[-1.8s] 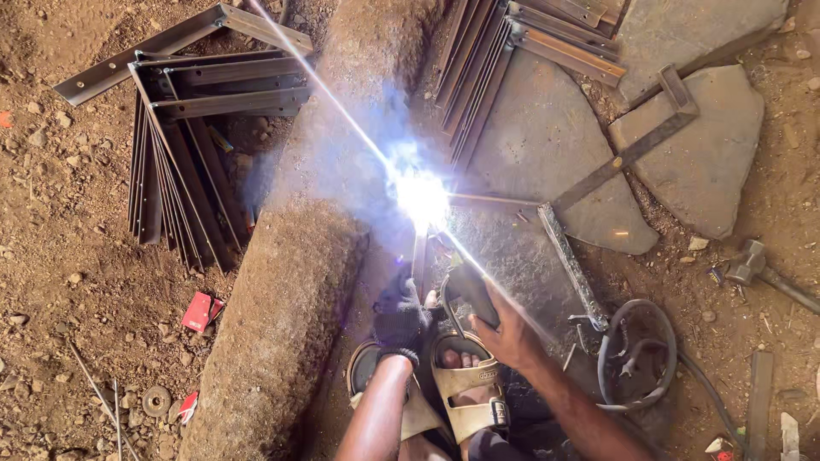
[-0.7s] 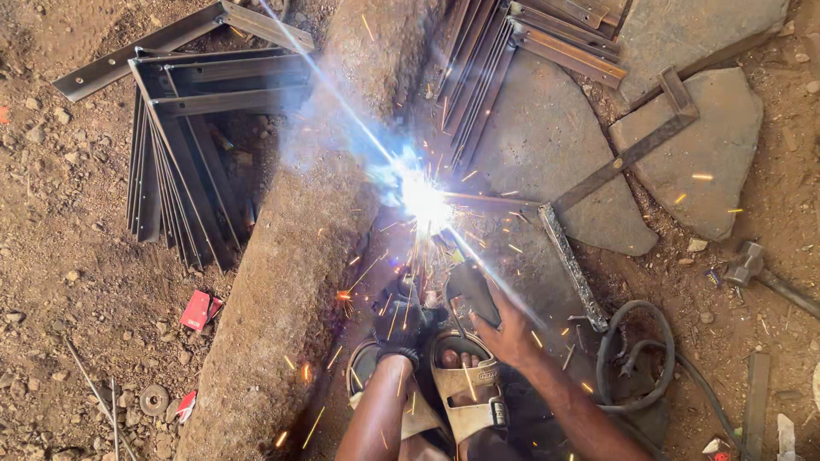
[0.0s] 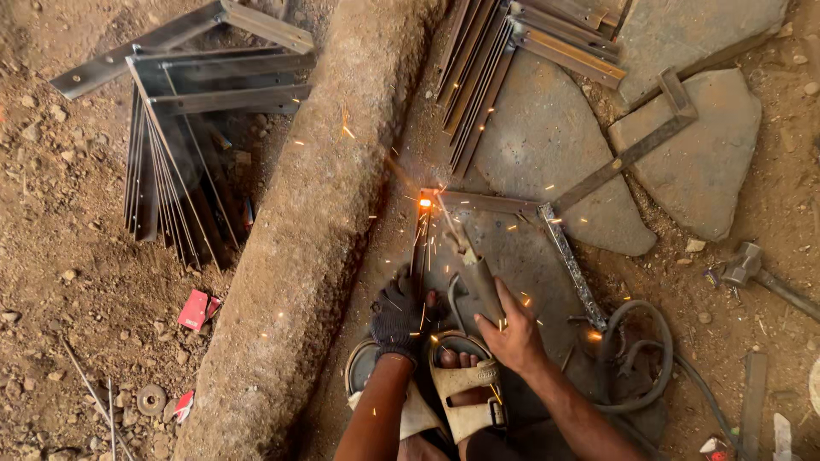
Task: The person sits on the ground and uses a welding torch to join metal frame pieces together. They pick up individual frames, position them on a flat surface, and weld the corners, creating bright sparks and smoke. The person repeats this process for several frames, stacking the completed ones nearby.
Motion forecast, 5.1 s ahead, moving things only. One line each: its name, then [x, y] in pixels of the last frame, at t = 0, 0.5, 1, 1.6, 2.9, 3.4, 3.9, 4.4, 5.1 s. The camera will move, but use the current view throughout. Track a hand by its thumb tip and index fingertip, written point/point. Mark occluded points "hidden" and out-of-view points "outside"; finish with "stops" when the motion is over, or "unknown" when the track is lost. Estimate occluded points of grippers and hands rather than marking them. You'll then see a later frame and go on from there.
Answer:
welding electrode holder: [480, 282] [475, 285] [476, 286] [597, 305] [621, 319] [615, 313] [615, 315] [612, 319] [619, 321]
L-shaped steel bracket: [425, 202] [427, 205] [427, 203] [447, 190] [590, 231] [580, 229] [580, 231] [585, 229] [589, 230]
left hand: [433, 294]/[401, 270] [434, 295]/[405, 272] [434, 296]/[405, 280] [424, 279]/[410, 270] [514, 287]/[517, 307] [504, 288]/[511, 302] [503, 291]/[510, 303] [512, 297]/[513, 302] [518, 285]/[520, 305]
right hand: [476, 315]/[495, 273] [475, 319]/[491, 276] [474, 319]/[492, 272] [571, 341]/[604, 306] [599, 349]/[630, 320] [592, 344]/[624, 315] [592, 345]/[624, 316] [592, 347]/[617, 321] [597, 348]/[625, 319]

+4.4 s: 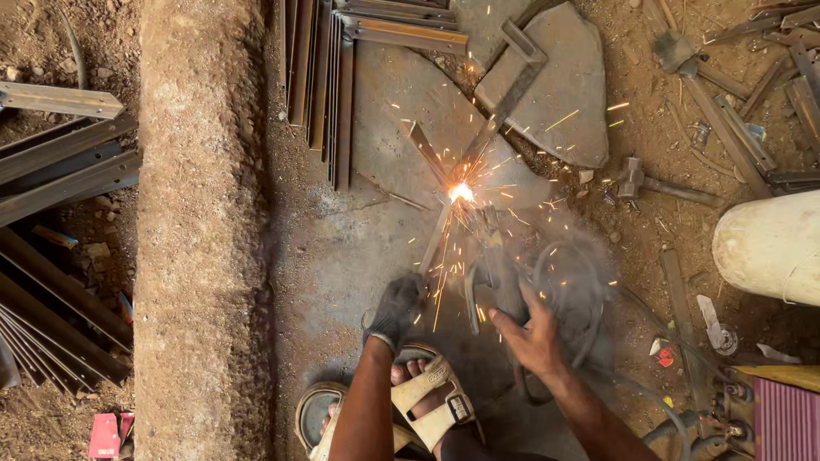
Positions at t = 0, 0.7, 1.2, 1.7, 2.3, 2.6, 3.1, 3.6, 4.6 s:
welding electrode holder: [501, 275] [506, 276] [506, 275] [503, 272] [500, 266] [529, 252] [550, 259] [541, 271] [544, 272]
L-shaped steel bracket: [452, 196] [453, 197] [454, 197] [451, 197] [449, 189] [446, 181] [321, 85] [332, 5] [335, 14]
left hand: [418, 283]/[422, 286] [418, 271]/[428, 287] [418, 274]/[427, 289] [419, 271]/[426, 289] [419, 267]/[426, 283] [415, 259]/[423, 277] [354, 202]/[347, 201] [338, 106]/[298, 83] [204, 234]/[185, 224]
right hand: [492, 311]/[507, 274] [496, 310]/[511, 271] [495, 309]/[508, 270] [495, 309]/[509, 267] [490, 303]/[501, 265] [510, 287]/[530, 254] [532, 295]/[563, 269] [529, 301]/[558, 274] [526, 306]/[556, 284]

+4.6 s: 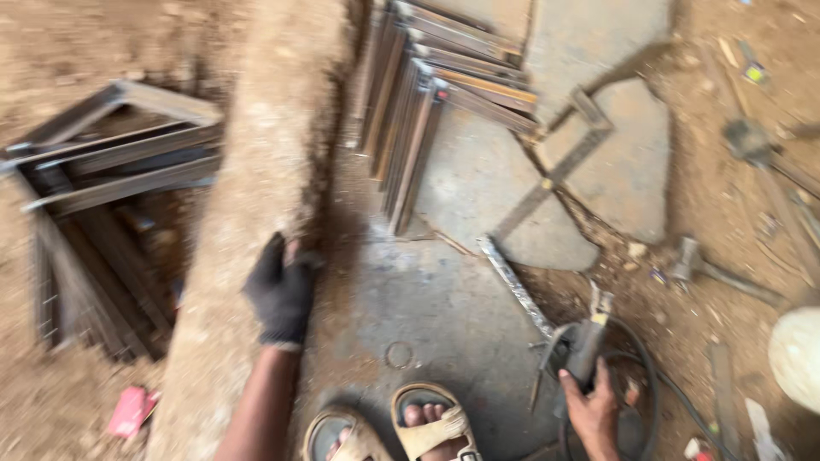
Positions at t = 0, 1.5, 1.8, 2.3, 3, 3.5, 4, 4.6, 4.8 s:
welding electrode holder: [588, 343] [594, 332] [602, 366] [600, 340] [595, 341] [596, 340] [597, 345] [561, 343] [499, 351]
L-shaped steel bracket: [32, 207] [32, 207] [32, 207] outside outside [131, 160] [397, 273] stops
left hand: [296, 241]/[283, 232] outside [116, 388]/[74, 384] [114, 345]/[73, 349] [58, 336]/[57, 352] [197, 335]/[205, 324] [369, 367]/[366, 355] [378, 377]/[369, 359] [379, 380]/[370, 363]
right hand: [565, 375]/[600, 359] [564, 389]/[606, 363] [555, 378]/[597, 352] [576, 367]/[620, 347] [580, 374]/[615, 351] [572, 371]/[612, 351] [576, 377]/[609, 362] [559, 398]/[558, 368] [504, 399]/[501, 374]

